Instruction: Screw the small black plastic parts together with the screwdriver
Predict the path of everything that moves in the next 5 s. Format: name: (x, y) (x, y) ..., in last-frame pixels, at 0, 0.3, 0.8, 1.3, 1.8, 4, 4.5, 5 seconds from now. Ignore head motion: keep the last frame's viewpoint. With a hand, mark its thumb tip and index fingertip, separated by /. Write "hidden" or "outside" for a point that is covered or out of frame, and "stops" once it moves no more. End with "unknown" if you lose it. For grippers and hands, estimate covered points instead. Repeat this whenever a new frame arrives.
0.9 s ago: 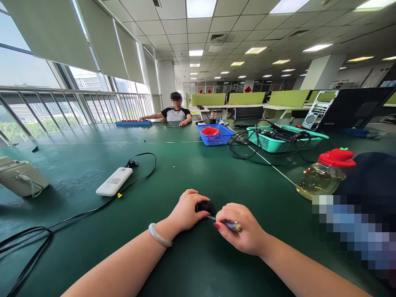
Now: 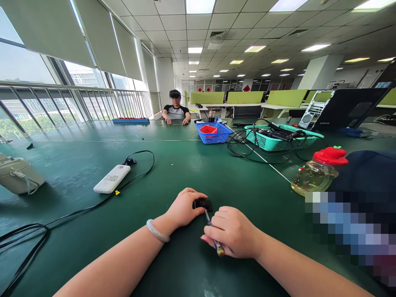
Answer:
clear-handled screwdriver: (213, 233) (218, 231) (261, 182) (234, 206) (234, 208) (257, 258) hidden hidden
right hand: (205, 234)/(211, 235) (207, 230)/(213, 233) (246, 181)/(262, 192) (222, 188)/(233, 201) (223, 194)/(224, 195) (240, 247)/(250, 260) unknown

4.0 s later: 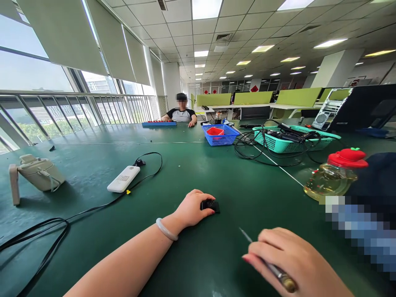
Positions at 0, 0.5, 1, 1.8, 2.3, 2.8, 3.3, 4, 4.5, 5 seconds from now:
clear-handled screwdriver: (266, 260) hidden hidden (224, 234) (224, 235) (221, 235) (221, 228) (217, 226) (216, 220) (215, 216)
left hand: (214, 212)/(216, 200) (214, 213)/(216, 200) (214, 213)/(216, 201) (212, 212)/(216, 200) (211, 212)/(216, 200) (210, 211)/(216, 197) (209, 207)/(212, 195) stops

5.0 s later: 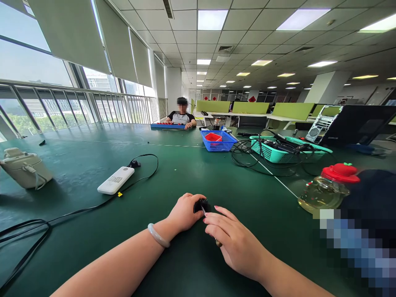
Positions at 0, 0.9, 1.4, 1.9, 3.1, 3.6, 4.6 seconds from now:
clear-handled screwdriver: (210, 225) (230, 202) (221, 211) (228, 204) (227, 207) (222, 219) (241, 192)
left hand: (202, 212)/(206, 199) (204, 216)/(207, 202) (207, 219)/(210, 207) (209, 220)/(211, 207) (208, 220)/(211, 207) (210, 219)/(211, 208) (197, 202)/(201, 197)
right hand: (222, 232)/(206, 235) (233, 200)/(232, 198) (224, 212)/(220, 206) (229, 200)/(229, 195) (224, 206)/(223, 204) (223, 220)/(216, 214) (244, 187)/(246, 185)

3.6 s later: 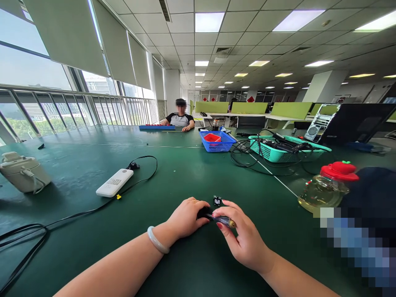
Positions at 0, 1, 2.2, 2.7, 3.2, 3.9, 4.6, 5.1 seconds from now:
clear-handled screwdriver: (222, 220) (240, 193) (230, 202) (233, 202) stops
black plastic housing: (204, 214) (204, 213) (203, 212) (209, 219) (189, 228) (85, 212) (91, 216) (97, 219)
small black plastic insert with metal contacts: (217, 200) (217, 200) (212, 210) hidden hidden (98, 224) (98, 224) hidden
left hand: (209, 221)/(210, 210) (196, 204)/(201, 199) (206, 217)/(211, 200) (218, 229)/(217, 221) (192, 235)/(195, 230) (94, 212)/(98, 203) (90, 215)/(99, 208) (91, 218)/(106, 209)
right hand: (222, 221)/(215, 216) (243, 187)/(245, 185) (232, 197)/(231, 194) (239, 187)/(237, 188) stops

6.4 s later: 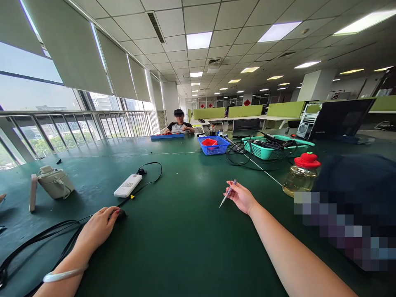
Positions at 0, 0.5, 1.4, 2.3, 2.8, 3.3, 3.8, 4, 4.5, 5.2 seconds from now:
left hand: (117, 211)/(119, 210) (111, 218)/(104, 226) (124, 215)/(128, 208) (122, 215)/(128, 208) (123, 216)/(128, 209) (122, 213)/(127, 208) (123, 215)/(127, 209) (123, 215)/(127, 209) (120, 214)/(126, 208) (123, 214)/(124, 207)

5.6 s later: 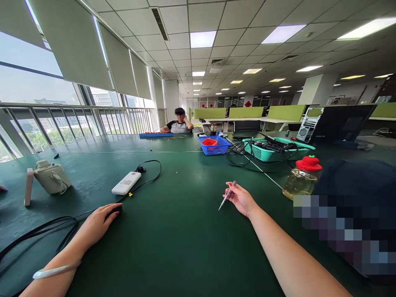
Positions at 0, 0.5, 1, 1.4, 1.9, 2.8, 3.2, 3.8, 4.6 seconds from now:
clear-handled screwdriver: (226, 196) (227, 195) (226, 190) (215, 192) (221, 192) (208, 201) (207, 208) (203, 221) (211, 208)
black plastic housing: (114, 212) (114, 213) (161, 198) (200, 197) (197, 199) stops
left hand: (118, 211)/(121, 204) (121, 213)/(121, 206) (163, 203)/(163, 193) (200, 201)/(204, 193) (199, 204)/(198, 194) stops
right hand: (227, 183)/(228, 184) (227, 183)/(228, 184) (227, 181)/(227, 178) (212, 195)/(208, 182) (218, 188)/(220, 191) (205, 201)/(204, 202) (201, 207)/(205, 210) (195, 218)/(201, 222) (201, 208)/(206, 212)

